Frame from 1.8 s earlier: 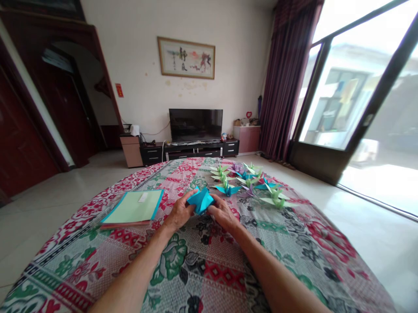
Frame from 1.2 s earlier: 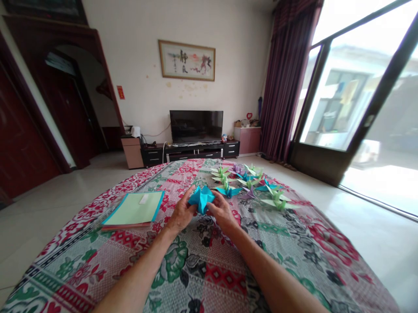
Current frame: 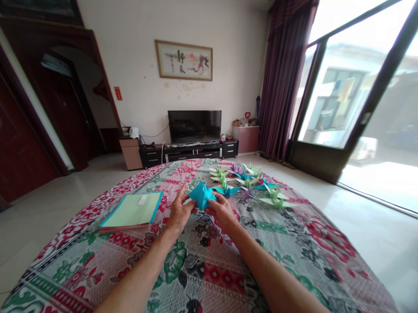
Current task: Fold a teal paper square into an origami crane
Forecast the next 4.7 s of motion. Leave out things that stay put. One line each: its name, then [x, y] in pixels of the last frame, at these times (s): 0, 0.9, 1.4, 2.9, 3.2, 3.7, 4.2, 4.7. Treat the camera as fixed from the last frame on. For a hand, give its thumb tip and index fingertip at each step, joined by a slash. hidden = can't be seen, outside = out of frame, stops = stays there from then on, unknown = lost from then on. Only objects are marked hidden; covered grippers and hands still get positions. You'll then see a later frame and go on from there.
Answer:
left hand: [198, 199]/[190, 188] [203, 206]/[197, 197] [202, 205]/[198, 198] [202, 203]/[197, 198] [201, 202]/[201, 199] [201, 203]/[199, 198] [204, 204]/[201, 197] [201, 201]/[199, 197]

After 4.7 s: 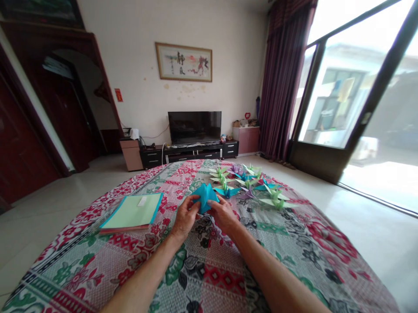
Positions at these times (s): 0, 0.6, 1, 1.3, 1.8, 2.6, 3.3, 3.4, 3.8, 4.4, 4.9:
teal folded origami paper: [205, 197] [205, 198] [207, 197] [207, 195] [202, 193] [202, 197] [197, 193] [197, 192] [199, 192] stops
right hand: [208, 200]/[209, 198] [205, 203]/[207, 200] [206, 201]/[209, 198] [206, 201]/[208, 196] [205, 203]/[204, 199] [209, 199]/[207, 204] [202, 206]/[203, 203] stops

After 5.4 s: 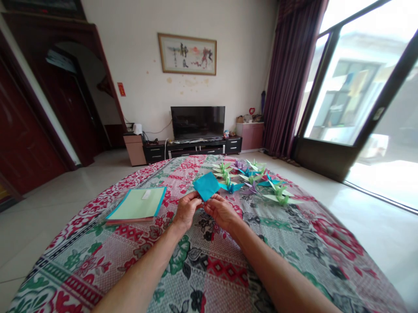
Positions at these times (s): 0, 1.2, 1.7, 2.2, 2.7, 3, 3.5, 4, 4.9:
teal folded origami paper: [206, 186] [207, 187] [205, 185] [202, 185] [205, 186] [206, 186] [203, 188] [201, 191] [199, 198]
left hand: [204, 199]/[207, 193] [205, 200]/[207, 197] [204, 197]/[205, 195] [203, 197]/[203, 196] [204, 196]/[204, 195] [204, 197]/[204, 195] [200, 193]/[198, 192] [195, 190]/[194, 187] [197, 192]/[196, 192]
right hand: [206, 200]/[210, 197] [207, 201]/[210, 199] [204, 201]/[206, 202] [204, 198]/[205, 202] [205, 198]/[207, 202] [205, 199]/[209, 200] [205, 202]/[208, 199] [203, 205]/[205, 199] [204, 207]/[204, 208]

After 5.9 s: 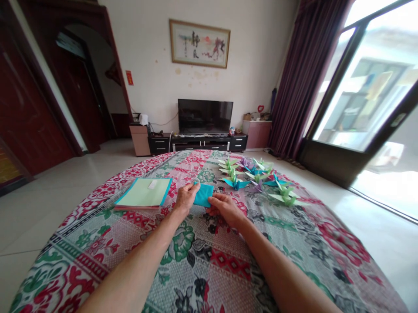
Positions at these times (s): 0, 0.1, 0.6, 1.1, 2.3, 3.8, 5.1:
teal folded origami paper: [204, 195] [204, 195] [208, 204] [209, 206] [205, 204] stops
left hand: [201, 184]/[197, 192] [201, 185]/[196, 194] [209, 192]/[205, 199] [209, 194]/[206, 192] [206, 210]/[207, 199] [198, 207]/[203, 194] [206, 197]/[206, 194]
right hand: [208, 198]/[207, 202] [209, 197]/[207, 199] [215, 201]/[213, 197] [215, 203]/[213, 200] [212, 207]/[208, 202] [210, 210]/[200, 207] [209, 210]/[202, 211]

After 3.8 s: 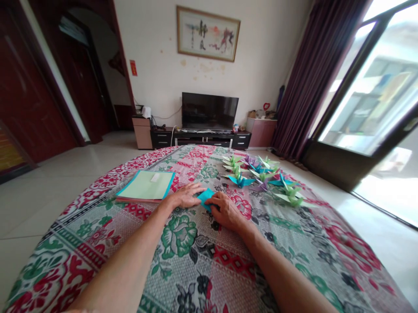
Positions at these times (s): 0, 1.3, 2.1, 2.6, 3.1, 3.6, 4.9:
teal folded origami paper: [206, 198] [207, 200] [209, 200] [213, 193] [219, 186] [216, 184] [212, 187]
left hand: [200, 203]/[206, 190] [209, 193]/[209, 190] [207, 183]/[205, 186] [203, 188]/[200, 185] [220, 192]/[218, 191] [217, 193]/[218, 191] [212, 187]/[212, 186]
right hand: [213, 207]/[203, 203] [213, 207]/[205, 207] [215, 202]/[220, 197] [220, 195]/[221, 192] [227, 190]/[229, 184] [225, 192]/[224, 181] [224, 195]/[221, 196]

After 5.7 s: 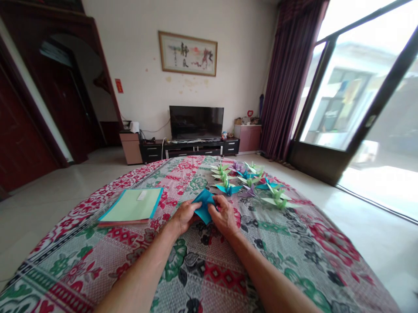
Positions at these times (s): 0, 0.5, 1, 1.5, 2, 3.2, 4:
left hand: [204, 203]/[206, 201] [206, 203]/[209, 202] [204, 208]/[204, 199] [203, 206]/[203, 203] [203, 202]/[202, 207] [204, 201]/[202, 206] [203, 190]/[202, 202]
right hand: [211, 204]/[209, 203] [211, 201]/[214, 207] [210, 202]/[208, 200] [209, 206]/[206, 204] [211, 207]/[207, 200] [210, 206]/[205, 198] [202, 210]/[200, 200]

